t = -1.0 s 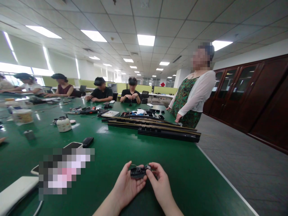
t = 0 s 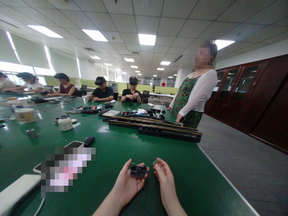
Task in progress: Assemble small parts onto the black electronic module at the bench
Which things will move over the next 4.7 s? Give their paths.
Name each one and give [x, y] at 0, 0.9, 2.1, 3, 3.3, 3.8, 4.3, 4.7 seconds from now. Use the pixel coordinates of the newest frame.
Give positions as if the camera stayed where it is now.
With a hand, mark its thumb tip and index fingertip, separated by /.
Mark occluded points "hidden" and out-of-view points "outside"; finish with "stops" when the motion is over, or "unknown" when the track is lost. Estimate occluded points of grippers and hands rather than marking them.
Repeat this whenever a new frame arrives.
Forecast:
small metallic circuit piece: [155, 163] [155, 162] [141, 173] [139, 172] [139, 172] [141, 171] [142, 170] [142, 169]
left hand: [134, 161]/[143, 164] [135, 161]/[144, 165] [136, 162]/[141, 167] [136, 161]/[142, 167] [136, 161]/[142, 165] [137, 163]/[138, 162] [138, 178]/[139, 161] [141, 178]/[140, 165]
right hand: [157, 163]/[157, 160] [156, 163]/[157, 161] [142, 181]/[139, 174] [145, 181]/[140, 168] [145, 180]/[142, 168] [146, 177]/[144, 167] [148, 176]/[146, 166] [148, 175]/[146, 165]

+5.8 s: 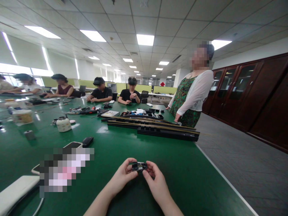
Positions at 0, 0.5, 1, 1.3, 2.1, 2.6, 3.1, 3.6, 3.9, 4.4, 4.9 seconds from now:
black electronic module: [139, 167] [139, 167] [139, 167] [139, 167] [139, 170] [137, 174] [136, 176] [136, 176] [136, 175] [137, 175] [136, 173]
small metallic circuit piece: [140, 166] [140, 166] [140, 166] [140, 166] [140, 170] [140, 174] [140, 176] [140, 176] [141, 174] [146, 167] [150, 163]
left hand: [138, 172]/[138, 162] [138, 172]/[137, 162] [139, 171]/[136, 162] [138, 172]/[136, 160] [138, 177]/[138, 165] [132, 182]/[136, 171] [133, 183]/[137, 171] [133, 183]/[136, 170] [132, 182]/[136, 170] [132, 181]/[136, 167] [132, 179]/[135, 166]
right hand: [145, 171]/[146, 163] [144, 170]/[145, 163] [144, 171]/[145, 162] [144, 171]/[145, 162] [145, 175]/[145, 165] [144, 180]/[143, 170] [142, 183]/[139, 175] [142, 182]/[139, 177] [143, 178]/[140, 173] [147, 170]/[147, 164] [151, 165]/[151, 160]

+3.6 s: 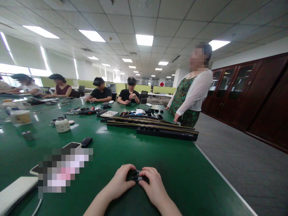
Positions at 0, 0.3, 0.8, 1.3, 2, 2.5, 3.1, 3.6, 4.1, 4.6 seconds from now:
black electronic module: [135, 176] [135, 175] [136, 174] [135, 173] [136, 170] [137, 170] [138, 170] [137, 171] [137, 172] [139, 169]
small metallic circuit piece: [140, 176] [140, 174] [145, 167] [149, 163] [154, 159] [155, 160] [152, 160] [141, 170] [140, 172] [139, 168]
left hand: [132, 183]/[135, 170] [131, 182]/[135, 169] [131, 181]/[135, 167] [131, 179]/[134, 166] [134, 175]/[136, 163] [135, 175]/[136, 162] [137, 176]/[137, 164] [138, 176]/[138, 165] [137, 176]/[138, 165] [136, 173]/[136, 161]
right hand: [141, 182]/[138, 176] [142, 178]/[139, 173] [146, 170]/[146, 164] [150, 165]/[150, 159] [155, 161]/[155, 158] [155, 161]/[156, 158] [152, 162]/[153, 159] [142, 174]/[140, 169] [142, 178]/[139, 169] [144, 173]/[144, 162]

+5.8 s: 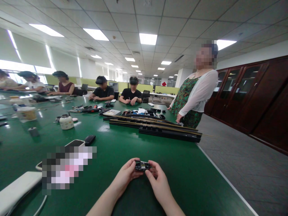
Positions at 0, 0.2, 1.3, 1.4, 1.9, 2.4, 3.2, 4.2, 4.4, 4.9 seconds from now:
black electronic module: [142, 166] [142, 166] [141, 166] [141, 167] [141, 168] [140, 170] stops
small metallic circuit piece: [143, 166] [143, 166] [142, 166] [141, 167] [141, 168] [142, 170] [144, 171] [151, 163] [153, 162] [155, 161]
left hand: [137, 161]/[139, 160] [137, 161]/[139, 160] [136, 162]/[145, 159] [136, 162]/[145, 160] [136, 163]/[144, 161] [138, 165]/[145, 164] [139, 167]/[145, 166] [137, 165]/[144, 165] stops
right hand: [147, 171]/[148, 162] [147, 171]/[148, 162] [146, 173]/[147, 162] [146, 173]/[146, 162] [147, 173]/[146, 163] [145, 177]/[142, 169] [146, 176]/[143, 171] [151, 167]/[153, 160] [152, 165]/[154, 160] [155, 163]/[157, 159]

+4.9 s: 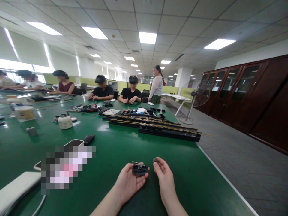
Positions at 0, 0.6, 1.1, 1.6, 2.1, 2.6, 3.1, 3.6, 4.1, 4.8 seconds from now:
small metallic circuit piece: [155, 160] [155, 160] [154, 160] [151, 162] [141, 171] [142, 173] [139, 168] [141, 168] [140, 171] [141, 174]
left hand: [137, 164]/[142, 163] [137, 164]/[142, 164] [137, 164]/[143, 163] [137, 165]/[142, 164] [138, 165]/[143, 165] [138, 166]/[144, 166] [137, 162]/[142, 164] [136, 162]/[137, 162] [138, 180]/[139, 160] [135, 181]/[139, 168]
right hand: [155, 162]/[156, 158] [155, 162]/[157, 158] [155, 162]/[155, 159] [150, 165]/[151, 160] [144, 177]/[141, 171] [145, 180]/[140, 172] [145, 177]/[143, 164] [146, 175]/[145, 164] [145, 177]/[146, 164] [145, 181]/[142, 170]

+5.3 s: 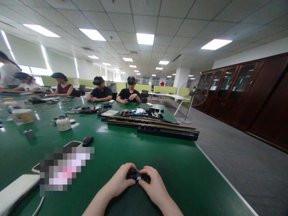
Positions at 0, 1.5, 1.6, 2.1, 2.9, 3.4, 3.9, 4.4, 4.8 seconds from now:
small metallic circuit piece: [139, 176] [147, 165] [147, 165] [150, 162] [152, 162] [151, 161] [150, 161] [146, 165] [141, 170]
right hand: [142, 182]/[139, 173] [146, 168]/[146, 163] [147, 167]/[147, 162] [149, 164]/[150, 159] [151, 164]/[154, 158] [151, 163]/[152, 159] [150, 164]/[151, 160] [146, 168]/[146, 162] [142, 175]/[140, 169]

